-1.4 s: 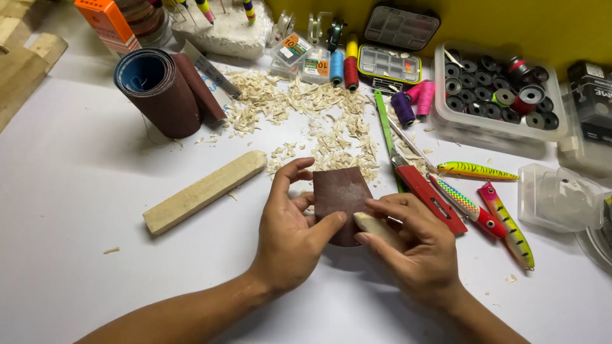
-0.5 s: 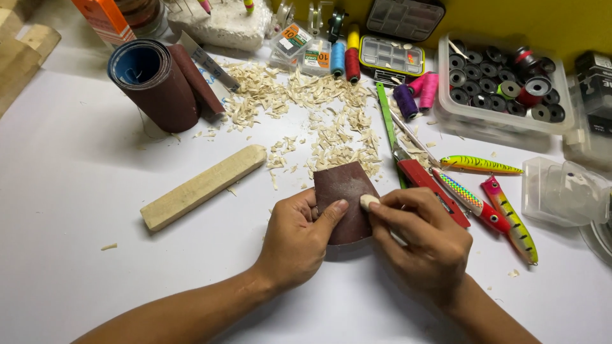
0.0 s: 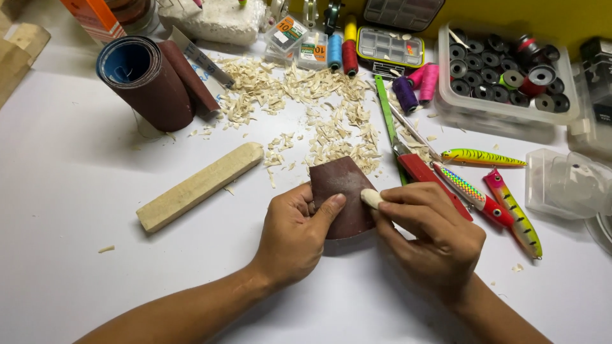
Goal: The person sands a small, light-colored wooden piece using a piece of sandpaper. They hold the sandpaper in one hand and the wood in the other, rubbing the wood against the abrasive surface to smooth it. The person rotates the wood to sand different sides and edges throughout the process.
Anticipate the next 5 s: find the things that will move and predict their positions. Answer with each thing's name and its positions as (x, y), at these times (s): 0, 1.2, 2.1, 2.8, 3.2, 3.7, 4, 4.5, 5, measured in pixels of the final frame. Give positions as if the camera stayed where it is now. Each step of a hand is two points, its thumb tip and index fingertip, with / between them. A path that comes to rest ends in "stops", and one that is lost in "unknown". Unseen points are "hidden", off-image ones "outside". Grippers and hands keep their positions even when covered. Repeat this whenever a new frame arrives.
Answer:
small maroon sandpaper sheet: (344, 196) (348, 196) (346, 195) (346, 193) (346, 185) (445, 93) (481, 84) (453, 36) (456, 51)
small carved pale wooden piece: (382, 205) (382, 218) (380, 223) (376, 224) (377, 208) (490, 177) (532, 186) (496, 68) (508, 67)
left hand: (342, 198)/(348, 204) (345, 199)/(348, 208) (344, 199)/(350, 200) (345, 198)/(347, 206) (350, 184)/(355, 182) (481, 85)/(465, 136) (498, 86)/(492, 131) (478, 16)/(464, 58) (474, 32)/(468, 77)
right hand: (370, 208)/(382, 206) (368, 220)/(379, 217) (366, 226)/(377, 219) (362, 231)/(372, 223) (376, 215)/(379, 191) (456, 171)/(491, 148) (478, 172)/(525, 152) (483, 70)/(499, 52) (507, 63)/(514, 53)

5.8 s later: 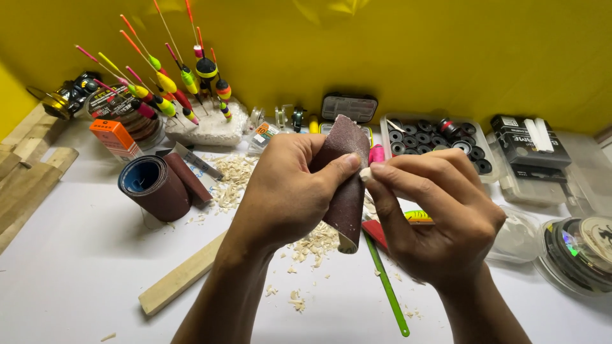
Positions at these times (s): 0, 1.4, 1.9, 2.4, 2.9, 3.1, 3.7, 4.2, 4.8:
small maroon sandpaper sheet: (345, 177) (349, 173) (347, 163) (352, 140) (362, 129) (361, 127) (357, 133) (364, 133) (369, 131)
small carved pale wooden piece: (370, 177) (370, 195) (372, 181) (371, 174) (382, 161) (383, 162) (390, 163) (400, 159) (390, 175)
left hand: (359, 159)/(357, 178) (363, 161)/(349, 193) (359, 153)/(344, 185) (359, 148)/(339, 181) (368, 145)/(354, 175) (369, 144)/(358, 173) (369, 144)/(360, 173) (377, 147)/(368, 178) (384, 147)/(376, 169)
right hand: (372, 172)/(373, 173) (376, 193)/(376, 193) (380, 187)/(384, 173) (383, 171)/(382, 167) (383, 167)/(387, 162) (383, 163)/(386, 163) (380, 161)/(389, 161) (393, 156)/(400, 158) (387, 176)/(384, 176)

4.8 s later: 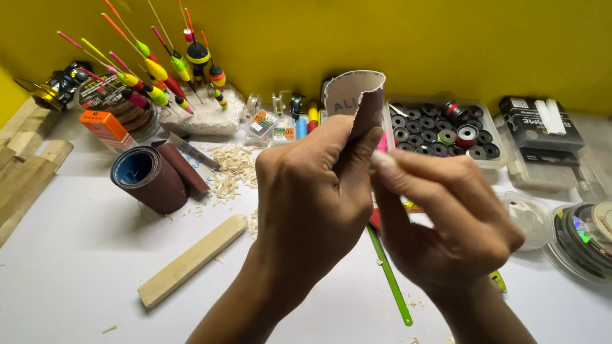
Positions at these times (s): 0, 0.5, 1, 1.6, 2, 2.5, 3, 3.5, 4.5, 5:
small maroon sandpaper sheet: (359, 113) (366, 118) (369, 113) (364, 111) (373, 116) (378, 123) (386, 123) (371, 107) (371, 108) (382, 111)
small carved pale wooden piece: (383, 161) (394, 156) (400, 154) (383, 170) (402, 157) (408, 163) (404, 180) (401, 167) (404, 174) (412, 177)
left hand: (375, 130)/(367, 155) (380, 135)/(369, 168) (378, 133)/(376, 157) (372, 131)/(367, 161) (383, 132)/(378, 167) (387, 141)/(382, 163) (397, 144)/(393, 162) (382, 139)/(384, 140) (382, 133)/(376, 146) (390, 139)/(394, 135)
right hand: (380, 162)/(377, 162) (384, 156)/(390, 154) (392, 154)/(392, 155) (376, 173)/(376, 179) (391, 152)/(409, 155) (398, 155)/(416, 164) (397, 182)/(407, 183) (389, 172)/(394, 163) (388, 187)/(407, 211) (398, 190)/(429, 215)

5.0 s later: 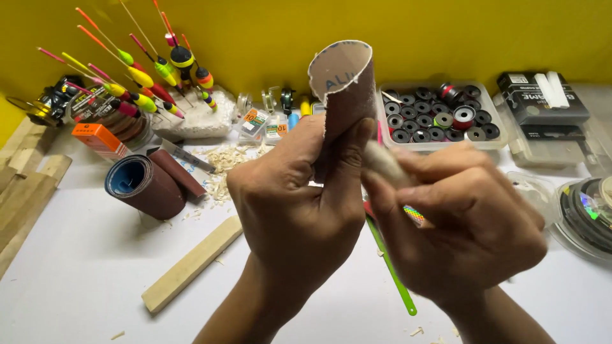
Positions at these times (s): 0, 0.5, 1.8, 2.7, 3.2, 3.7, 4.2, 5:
small maroon sandpaper sheet: (346, 100) (348, 109) (341, 107) (354, 109) (350, 103) (338, 103) (326, 100) (329, 104)
small carved pale wooden piece: (387, 167) (398, 170) (412, 157) (408, 170) (415, 167) (384, 187) (388, 169) (404, 162)
left hand: (356, 130)/(363, 125) (358, 128)/(359, 140) (353, 128)/(355, 149) (366, 133)/(369, 146) (364, 132)/(362, 135) (350, 130)/(357, 139) (341, 125)/(344, 134) (344, 124)/(340, 163)
right hand: (373, 182)/(407, 205) (376, 168)/(415, 195) (386, 153)/(430, 193) (391, 164)/(438, 209) (395, 167)/(441, 198) (357, 188)/(388, 229) (366, 180)/(405, 222) (378, 172)/(422, 210)

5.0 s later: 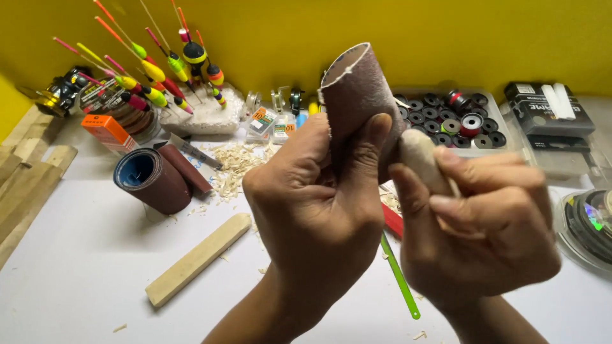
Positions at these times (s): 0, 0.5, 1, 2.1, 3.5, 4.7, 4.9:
small maroon sandpaper sheet: (360, 105) (364, 110) (363, 110) (368, 113) (357, 120) (327, 251) (330, 251)
small carved pale wooden piece: (426, 165) (422, 171) (422, 171) (403, 187) (404, 167) (368, 249) (367, 255)
left hand: (374, 125)/(366, 163) (379, 129)/(375, 161) (377, 129)/(372, 161) (378, 126)/(379, 155) (397, 136)/(385, 125) (337, 261)/(339, 228) (344, 264)/(344, 231)
right hand: (399, 174)/(441, 213) (396, 182)/(440, 219) (406, 178)/(446, 217) (386, 190)/(421, 218) (413, 137)/(416, 173) (357, 253)/(357, 239) (354, 258)/(357, 245)

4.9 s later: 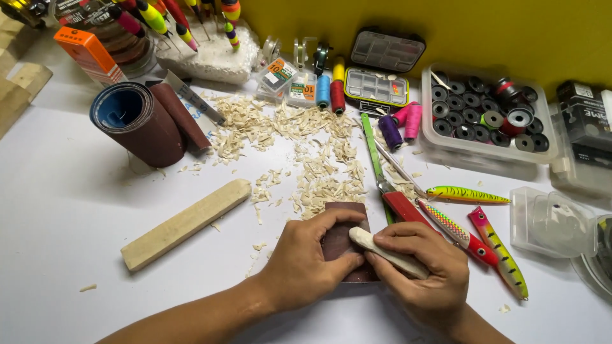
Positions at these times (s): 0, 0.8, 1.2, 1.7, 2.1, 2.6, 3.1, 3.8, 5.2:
small maroon sandpaper sheet: (344, 241) (353, 242) (349, 241) (350, 241) (351, 268) (378, 240) (401, 256) (415, 262) (426, 245)
small carved pale wooden piece: (387, 252) (399, 246) (391, 250) (392, 251) (401, 270) (475, 274) (500, 293) (523, 312) (515, 306)
left hand: (358, 258)/(364, 220) (357, 263)/(367, 220) (358, 263)/(366, 221) (357, 264)/(366, 224) (357, 287)/(364, 248) (377, 279)/(417, 228) (418, 292)/(439, 227) (435, 309)/(461, 227) (429, 283)/(475, 225)
right hand: (370, 252)/(378, 240) (378, 243)/(388, 237) (370, 250)/(380, 242) (369, 251)/(377, 240) (375, 273)/(390, 255) (420, 269)/(442, 247) (422, 271)/(457, 262) (447, 283)/(485, 283) (451, 285)/(482, 289)

